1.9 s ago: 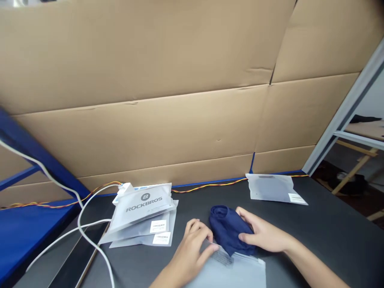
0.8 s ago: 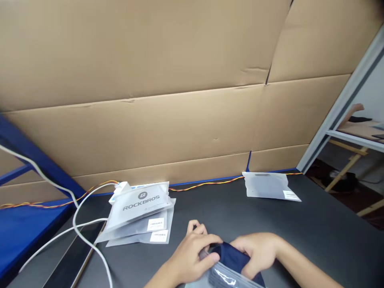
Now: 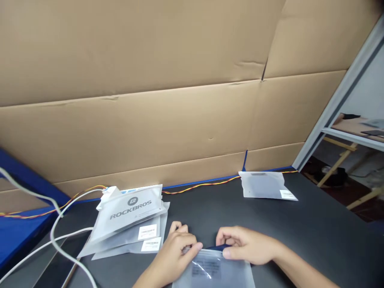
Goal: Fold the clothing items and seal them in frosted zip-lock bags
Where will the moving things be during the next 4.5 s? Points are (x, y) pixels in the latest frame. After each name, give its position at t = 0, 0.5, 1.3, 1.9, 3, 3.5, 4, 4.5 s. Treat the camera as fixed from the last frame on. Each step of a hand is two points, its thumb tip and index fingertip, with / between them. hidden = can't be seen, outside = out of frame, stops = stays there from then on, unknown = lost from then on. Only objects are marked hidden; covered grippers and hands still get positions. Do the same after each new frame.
frosted zip-lock bag with white label: (216, 271) outside hidden hidden (272, 195) (266, 201) stops
left hand: (202, 244)/(192, 260) (205, 258)/(203, 265) (208, 248)/(210, 257) (191, 251)/(192, 259) (189, 237)/(193, 239) (195, 244)/(201, 228) (197, 244)/(201, 228) (135, 223)/(140, 200)
right hand: (224, 260)/(220, 251) (223, 262)/(216, 252) (209, 255)/(218, 261) (229, 211)/(235, 221) (269, 191)/(265, 177) (216, 228)/(206, 217) (216, 229)/(208, 217) (217, 229)/(210, 218)

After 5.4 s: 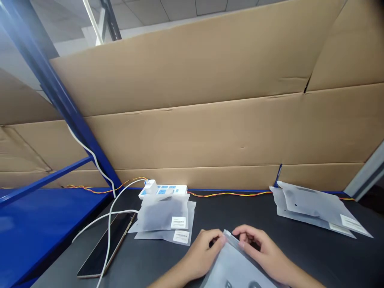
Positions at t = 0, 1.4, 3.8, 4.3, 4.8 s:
frosted ROCKBROS logo zip-lock bag: (237, 270) (241, 271) (237, 217) stops
black garment: hidden hidden (252, 283) outside outside
right hand: (238, 241)/(235, 242) (248, 251)/(249, 254) outside/(306, 281) outside outside

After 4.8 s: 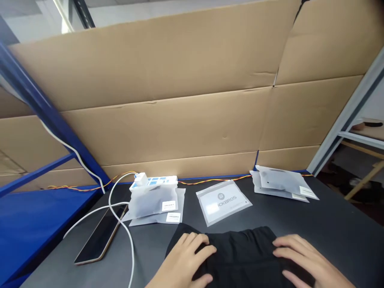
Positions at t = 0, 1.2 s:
black garment: (237, 258) (224, 237)
left hand: (207, 277)/(214, 258) (202, 197)/(203, 203)
right hand: (289, 275)/(281, 262) (254, 195)/(254, 200)

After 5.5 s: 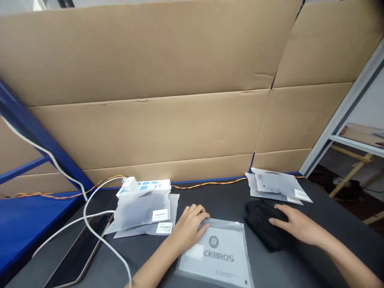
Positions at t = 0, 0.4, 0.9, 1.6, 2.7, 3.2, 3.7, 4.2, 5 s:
frosted ROCKBROS logo zip-lock bag: (216, 252) (222, 255) (226, 253) (224, 265) (226, 263) (224, 259) (229, 253) (215, 228) (281, 176)
black garment: (269, 223) (228, 201) (228, 207) (231, 229) hidden hidden hidden hidden hidden
left hand: (206, 224)/(211, 219) (212, 230)/(216, 234) (212, 230)/(217, 236) (219, 237)/(217, 237) (212, 232)/(210, 242) (203, 222)/(205, 236) (211, 230)/(207, 239) (196, 207)/(192, 216) (211, 234)/(217, 227)
right hand: (272, 215)/(273, 208) (233, 202)/(230, 193) (236, 207)/(230, 194) (243, 243)/(226, 229) (232, 220)/(224, 240) (230, 226)/(232, 227) (231, 207)/(238, 216) (231, 249)/(218, 217) (263, 197)/(259, 184)

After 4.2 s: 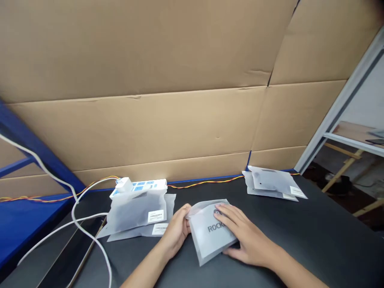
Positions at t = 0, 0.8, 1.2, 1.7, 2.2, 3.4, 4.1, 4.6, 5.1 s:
frosted ROCKBROS logo zip-lock bag: (213, 229) (277, 174) stops
frosted zip-lock bag with white label: (136, 211) (136, 211) (136, 211) (136, 211) (129, 213) (224, 261) (224, 249) stops
left hand: (193, 207)/(189, 216) (209, 234)/(215, 227) (206, 235)/(213, 226) (205, 234)/(212, 224) (154, 214)/(158, 206) (223, 238)/(221, 248) (206, 213)/(206, 225) stops
right hand: (229, 248)/(216, 217) (260, 195)/(256, 182) (230, 225)/(220, 210) (230, 225)/(222, 210) (232, 223)/(224, 209) (222, 235)/(229, 245) (228, 234)/(221, 234) (234, 234)/(230, 233) (234, 239)/(236, 238)

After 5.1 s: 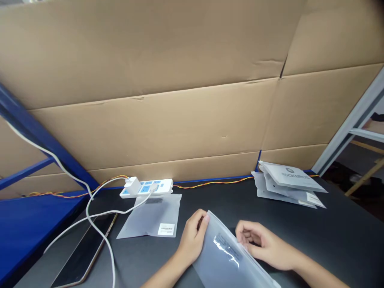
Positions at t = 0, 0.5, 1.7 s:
frosted zip-lock bag with white label: (229, 257) (231, 254) (251, 223)
left hand: (209, 216)/(209, 226) (209, 216)/(211, 226) (227, 257)/(236, 228)
right hand: (241, 247)/(243, 246) (239, 237)/(231, 236) (255, 207)/(248, 203)

